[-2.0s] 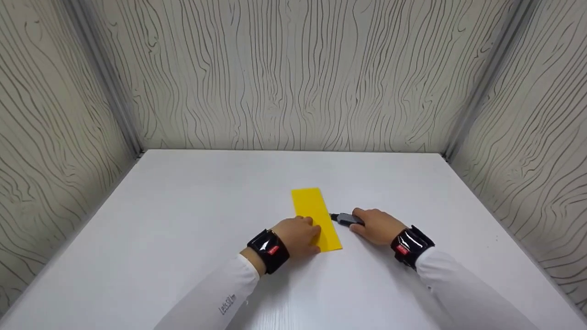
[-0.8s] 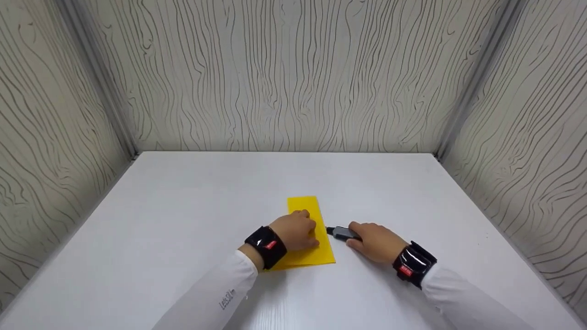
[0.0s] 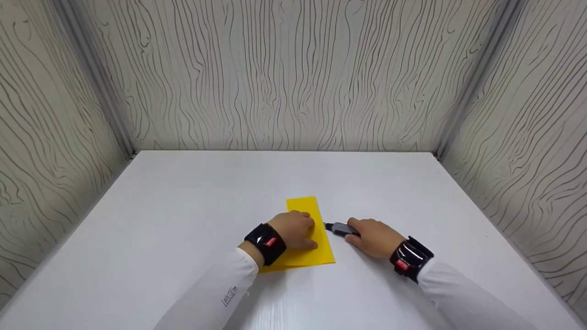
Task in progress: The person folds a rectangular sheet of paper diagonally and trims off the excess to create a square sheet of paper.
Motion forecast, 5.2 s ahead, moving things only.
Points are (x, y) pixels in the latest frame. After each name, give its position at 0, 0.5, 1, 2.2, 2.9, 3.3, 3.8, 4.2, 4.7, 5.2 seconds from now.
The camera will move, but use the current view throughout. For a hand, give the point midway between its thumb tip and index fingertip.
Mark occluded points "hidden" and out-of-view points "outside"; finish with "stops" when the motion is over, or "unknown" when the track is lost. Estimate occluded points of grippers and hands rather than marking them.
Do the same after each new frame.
gray and black utility knife: (348, 230) (346, 228) (346, 226) (346, 222) stops
right hand: (353, 243) (352, 241) (352, 240) (351, 235) (349, 232) (348, 231) (348, 231) (347, 230) (348, 236) (348, 235)

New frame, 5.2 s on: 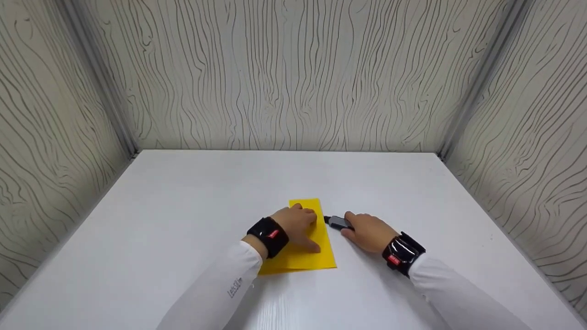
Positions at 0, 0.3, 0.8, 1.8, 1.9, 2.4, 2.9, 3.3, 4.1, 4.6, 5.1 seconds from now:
gray and black utility knife: (345, 224) (342, 223) (343, 224) (342, 224) (341, 223) (341, 221) (341, 220) (341, 219) (340, 218) (337, 213) (337, 213)

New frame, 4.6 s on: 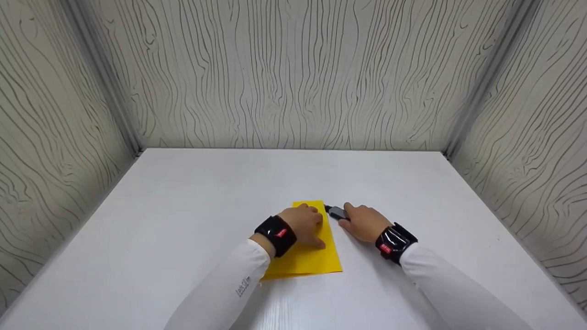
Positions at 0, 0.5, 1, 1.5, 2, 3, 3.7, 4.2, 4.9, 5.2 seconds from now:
gray and black utility knife: (342, 214) (342, 215) (338, 211) (338, 210) (353, 203) (432, 216) (439, 230) stops
left hand: (329, 242) (331, 241) (331, 240) (330, 241) (330, 241) (330, 240) (329, 238) (309, 254) (310, 267) (310, 268)
right hand: (349, 226) (350, 228) (348, 223) (347, 221) (365, 218) (438, 227) (420, 212) (355, 227) (333, 241) (334, 237)

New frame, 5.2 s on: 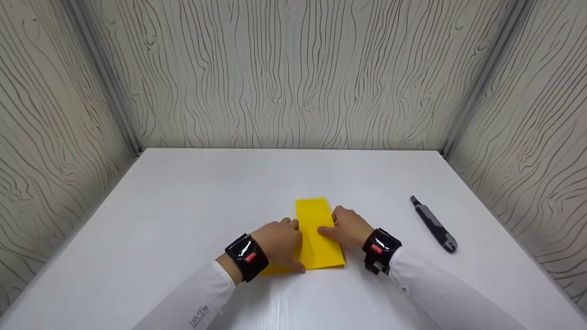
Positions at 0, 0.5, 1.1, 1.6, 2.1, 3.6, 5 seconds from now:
yellow paper sheet: (305, 248) (309, 246) (309, 236) (309, 233) (311, 228) (321, 213) (310, 233)
yellow paper strip: (318, 231) (333, 216) (383, 217) (391, 227) (396, 220) stops
left hand: (309, 265) (307, 265) (302, 256) (302, 250) (296, 236) (292, 211) (298, 229)
right hand: (333, 235) (347, 226) (400, 221) (407, 230) (374, 227) (353, 209) (336, 237)

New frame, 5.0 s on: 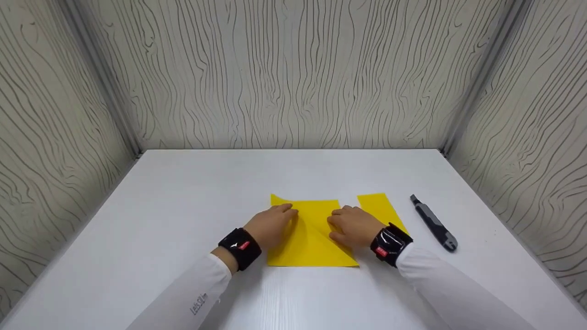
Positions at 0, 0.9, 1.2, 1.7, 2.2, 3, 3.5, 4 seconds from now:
yellow paper sheet: (310, 233) (308, 232) (308, 232) (307, 232) (308, 232) (308, 232) (313, 231) (305, 221)
left hand: (298, 229) (311, 241) (310, 239) (297, 231) (289, 226) (288, 220) (321, 249) (314, 238)
right hand: (336, 237) (317, 245) (318, 246) (332, 256) (348, 270) (364, 260) (385, 232) (372, 230)

